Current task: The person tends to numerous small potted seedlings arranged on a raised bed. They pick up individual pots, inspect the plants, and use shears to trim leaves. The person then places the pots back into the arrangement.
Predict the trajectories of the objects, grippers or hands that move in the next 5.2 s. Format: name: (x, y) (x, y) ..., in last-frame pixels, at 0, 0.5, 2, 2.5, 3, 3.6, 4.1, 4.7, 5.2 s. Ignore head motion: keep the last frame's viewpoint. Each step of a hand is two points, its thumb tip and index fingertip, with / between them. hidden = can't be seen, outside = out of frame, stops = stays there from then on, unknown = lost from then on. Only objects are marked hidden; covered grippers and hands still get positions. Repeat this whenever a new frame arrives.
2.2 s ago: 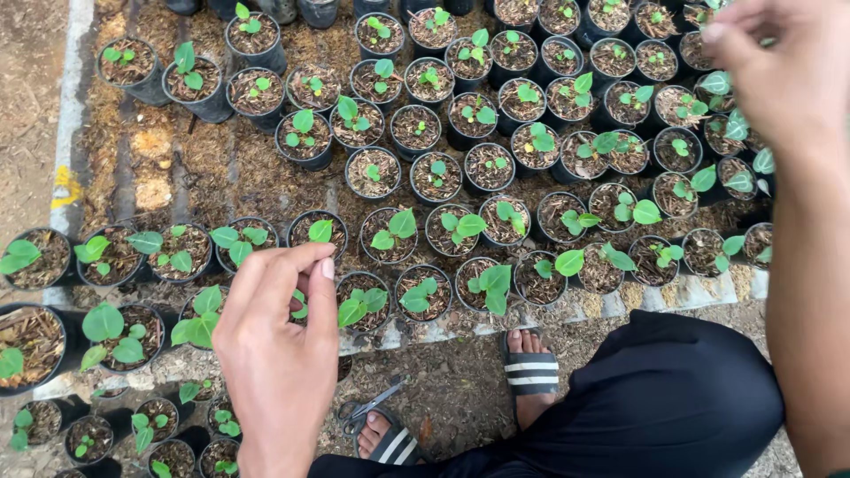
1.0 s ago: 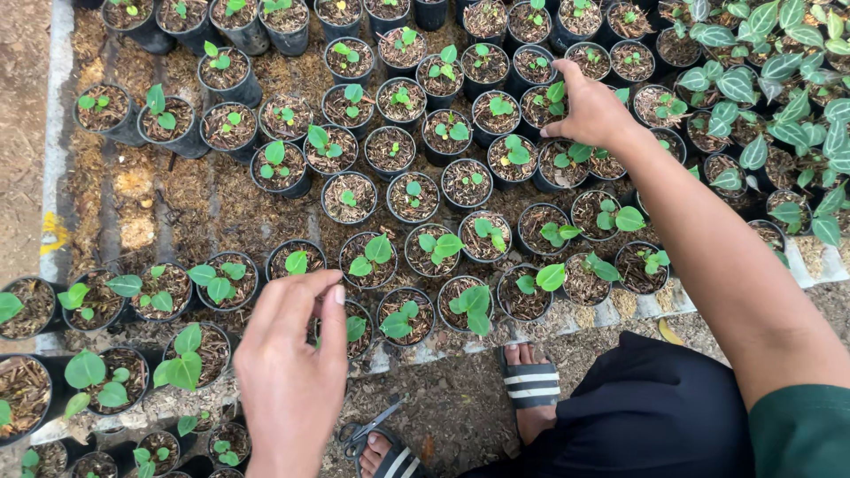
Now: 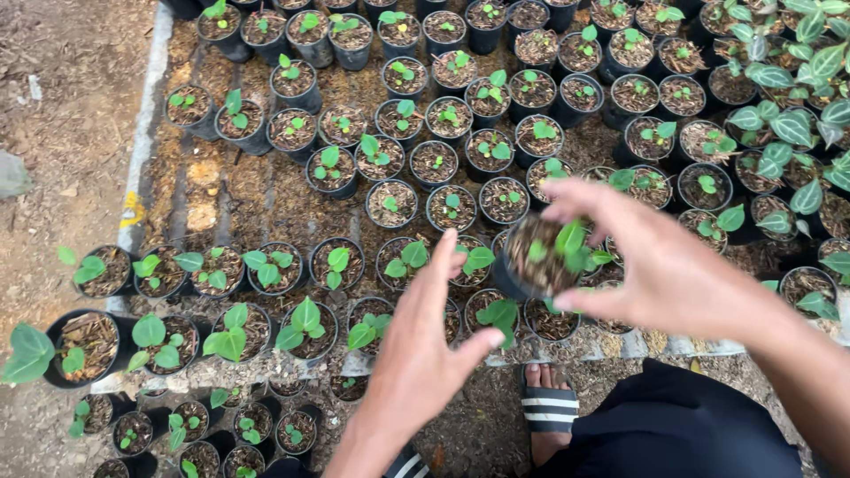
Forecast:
black pot with light green pointed-leaf seedling: (542, 255) (441, 340) (49, 352) (23, 366) (144, 436) (360, 436) (401, 388) (402, 379) (397, 381)
black pot with small round-leaf seedling: (331, 169) (331, 169) (318, 173) (313, 172) (354, 270) (446, 431) (437, 381) stops
left hand: (499, 337)/(442, 232) (464, 386)/(404, 258) (147, 349)/outside (125, 357)/outside (195, 470)/(49, 374) (352, 468)/(364, 400) (406, 411)/(386, 366) (405, 402)/(385, 365) (403, 411)/(381, 366)
right hand: (557, 303)/(544, 180) (475, 383)/(441, 269) (326, 197)/(314, 156) (317, 197)/(307, 154) (369, 329)/(350, 248) (448, 469)/(431, 391) (433, 407)/(434, 362) (437, 399)/(436, 358) (446, 419)/(437, 368)

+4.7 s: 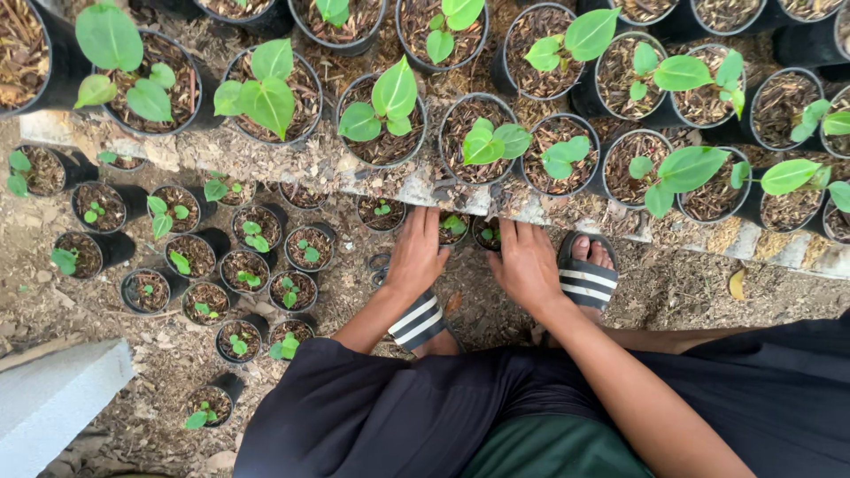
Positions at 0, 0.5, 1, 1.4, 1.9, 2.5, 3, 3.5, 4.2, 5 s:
black pot with small dark-leaf seedling: outside outside outside outside outside outside outside outside (726, 294) (280, 310)
left hand: (448, 251)/(434, 206) (451, 260)/(436, 206) (452, 287)/(470, 250) (597, 192)/(617, 139) outside outside outside outside (645, 316)/(622, 277) (300, 313)/(292, 281)
right hand: (492, 257)/(504, 212) (510, 281)/(519, 224) (616, 299)/(621, 279) (774, 143)/(779, 133) outside outside (832, 69)/outside outside (687, 346)/(719, 214) (349, 319)/(282, 261)

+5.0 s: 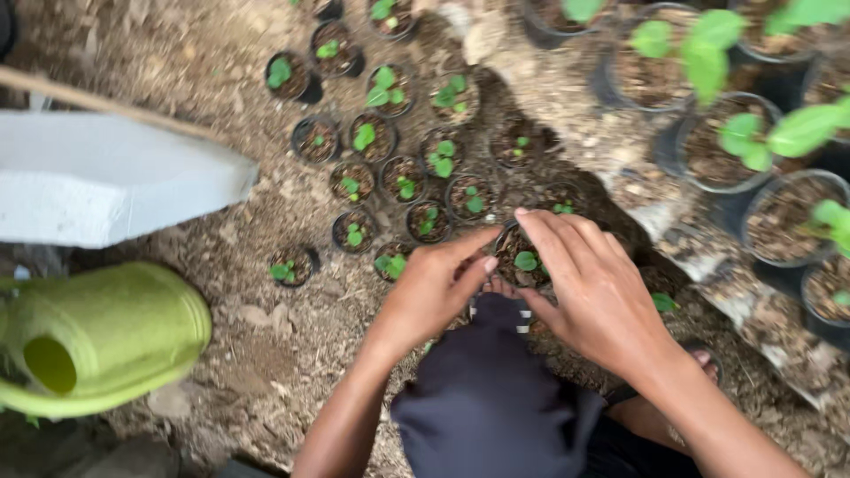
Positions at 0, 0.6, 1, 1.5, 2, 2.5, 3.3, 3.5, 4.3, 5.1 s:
black pot with small dark-leaf seedling: (523, 254) (321, 231) (249, 207) (305, 212) stops
left hand: (493, 262)/(499, 228) (332, 242)/(320, 213) (272, 224)/(260, 208) (288, 218)/(286, 212) (270, 188)/(274, 184) (693, 95)/(674, 100) outside outside outside outside
right hand: (529, 296)/(526, 208) (357, 258)/(303, 193) (304, 231)/(237, 178) (325, 229)/(283, 181) (337, 210)/(317, 170) (727, 163)/(772, 172) outside outside outside outside

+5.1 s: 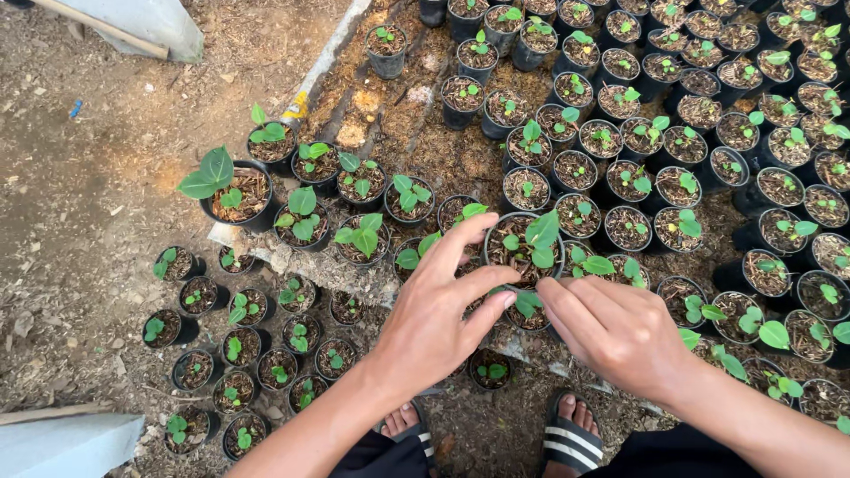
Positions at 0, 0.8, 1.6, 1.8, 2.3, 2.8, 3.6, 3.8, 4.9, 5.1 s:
black pot with dark pointed-leaf seedling: (523, 250) (499, 268) (401, 289) (401, 289) (415, 297) (402, 293) (210, 425) (217, 469) outside outside
left hand: (510, 301)/(512, 271) (493, 299)/(474, 221) (389, 292)/(390, 258) (388, 296)/(394, 263) (396, 300)/(402, 271) (380, 299)/(384, 266) (197, 449)/(182, 426) outside outside outside
right hand: (551, 302)/(548, 285) (534, 313)/(532, 299) (468, 304)/(441, 268) (465, 312)/(438, 295) (467, 299)/(443, 262) (461, 277)/(456, 264) (248, 415)/(226, 388) (245, 459)/(217, 435) (263, 435)/(241, 421) (264, 419)/(267, 407)

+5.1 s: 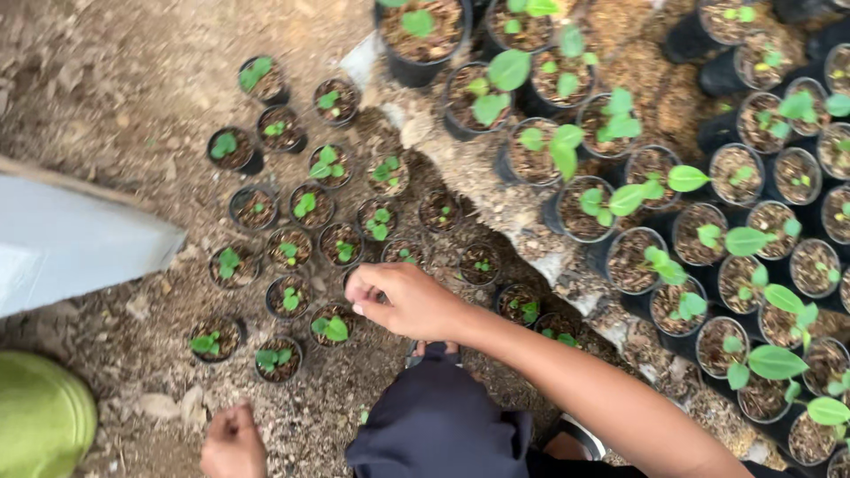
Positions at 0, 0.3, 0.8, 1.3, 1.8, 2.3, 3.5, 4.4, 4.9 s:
black pot with broad-leaf seedling: (762, 123) (762, 123) (762, 123) (762, 123) (762, 123) (774, 108) (421, 171) (177, 176) (199, 178)
left hand: (246, 398)/(242, 405) (311, 334)/(308, 328) (664, 249)/(681, 239) outside (791, 210)/(779, 201) (774, 184)/(764, 178) (371, 188)/(363, 143) (156, 194)/(143, 185) (185, 189)/(175, 186)
right hand: (355, 306)/(356, 293) (420, 290)/(428, 291) (680, 286)/(682, 283) (817, 150)/(819, 148) (777, 133)/(783, 133) (806, 113)/(805, 119) (469, 141)/(486, 163) (257, 213)/(243, 172) (298, 212)/(285, 184)

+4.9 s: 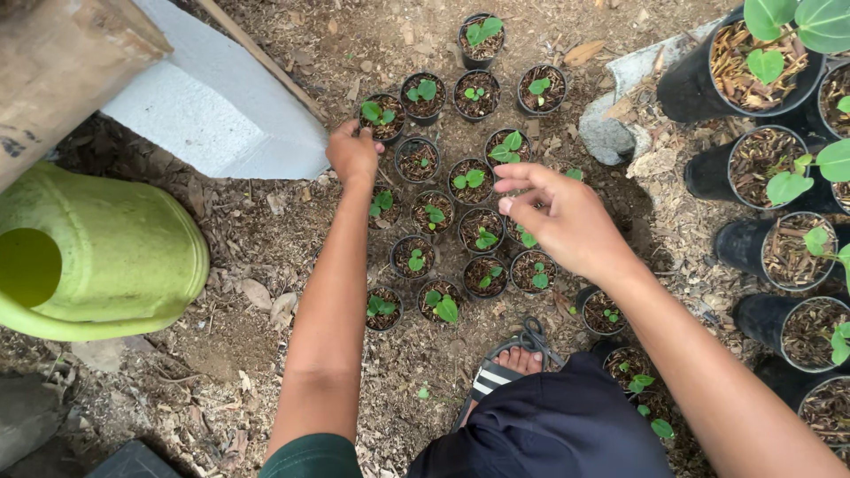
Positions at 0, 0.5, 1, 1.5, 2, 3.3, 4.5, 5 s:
left hand: (367, 123)/(357, 115) (363, 132)/(351, 123) (586, 227)/(585, 228) outside outside outside outside outside
right hand: (505, 209)/(498, 174) (507, 208)/(499, 175) (684, 287)/(675, 255) outside outside outside outside outside

